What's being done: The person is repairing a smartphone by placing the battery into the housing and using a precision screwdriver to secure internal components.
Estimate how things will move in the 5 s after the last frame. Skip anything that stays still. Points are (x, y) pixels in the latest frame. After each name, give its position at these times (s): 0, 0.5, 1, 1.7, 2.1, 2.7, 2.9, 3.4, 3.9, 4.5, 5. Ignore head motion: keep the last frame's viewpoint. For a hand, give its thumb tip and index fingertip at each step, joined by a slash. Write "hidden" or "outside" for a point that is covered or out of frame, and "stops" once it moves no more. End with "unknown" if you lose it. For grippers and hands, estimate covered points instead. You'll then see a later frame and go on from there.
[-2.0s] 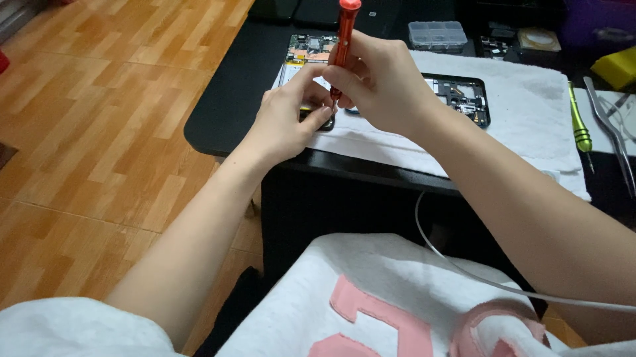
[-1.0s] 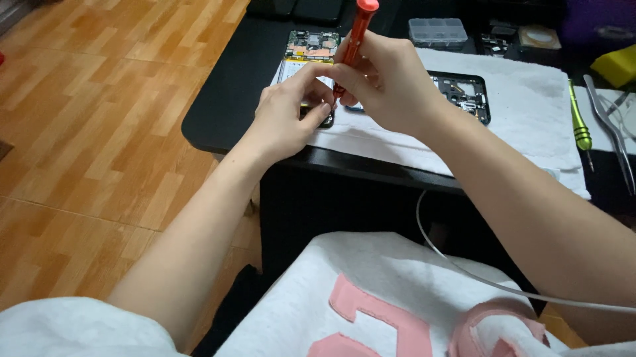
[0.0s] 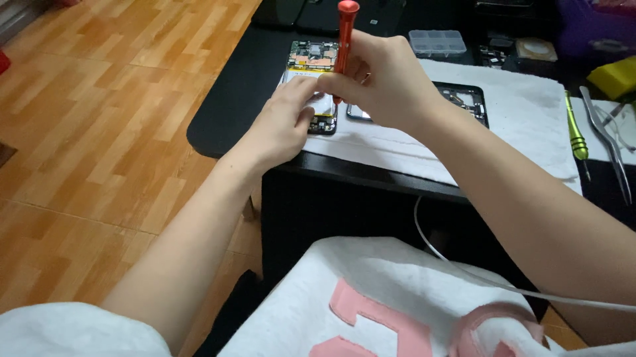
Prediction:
left hand: (308, 110)/(332, 84) (309, 112)/(339, 89) (310, 112)/(337, 103) (310, 112)/(338, 104) (308, 112)/(339, 99) (309, 111)/(338, 90) (308, 108)/(339, 89) (312, 108)/(334, 87) (315, 108)/(330, 83) (312, 108)/(337, 88) (313, 113)/(307, 62)
right hand: (318, 83)/(337, 77) (321, 79)/outside (327, 76)/outside (326, 79)/(346, 1) (330, 82)/(333, 6) (336, 80)/outside (321, 88)/(336, 5) (320, 85)/outside (337, 88)/(318, 2) (340, 83)/(336, 2) (339, 87)/(334, 12)

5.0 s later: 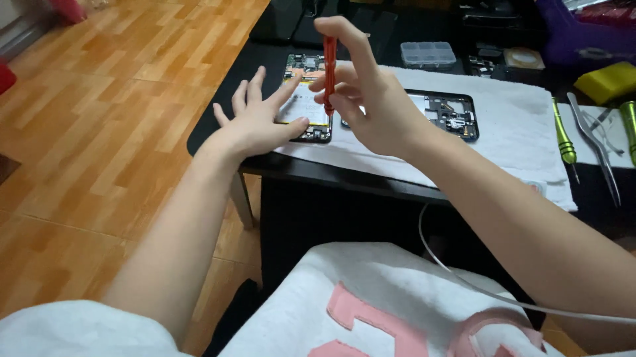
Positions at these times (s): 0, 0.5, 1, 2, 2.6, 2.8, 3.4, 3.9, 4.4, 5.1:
left hand: (308, 122)/(302, 75) (296, 124)/(287, 71) (302, 137)/(289, 73) (302, 135)/(295, 75) (300, 140)/(301, 129) (299, 139)/(305, 131) (302, 141)/(307, 134) (302, 140)/(306, 134) (303, 140)/(307, 135) (283, 126)/(311, 126)
right hand: (332, 97)/(324, 28) (320, 97)/(324, 21) (319, 97)/(326, 21) (322, 97)/(331, 21) (332, 93)/(323, 17) (332, 89)/(331, 20) (330, 96)/(320, 26) (338, 96)/(342, 20) (335, 93)/(329, 21) (337, 83)/(331, 22)

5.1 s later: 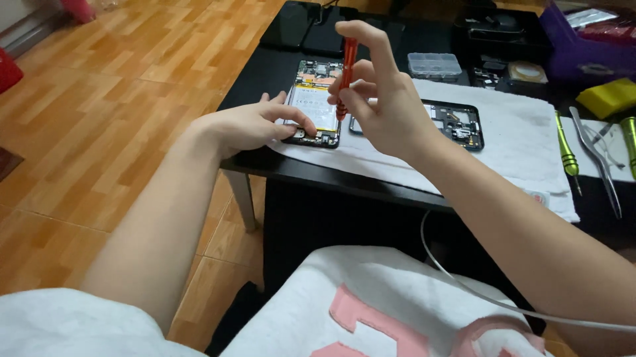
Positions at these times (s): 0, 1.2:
left hand: (290, 131)/(318, 131) (268, 135)/(329, 143)
right hand: (346, 90)/(343, 31) (331, 89)/(323, 100)

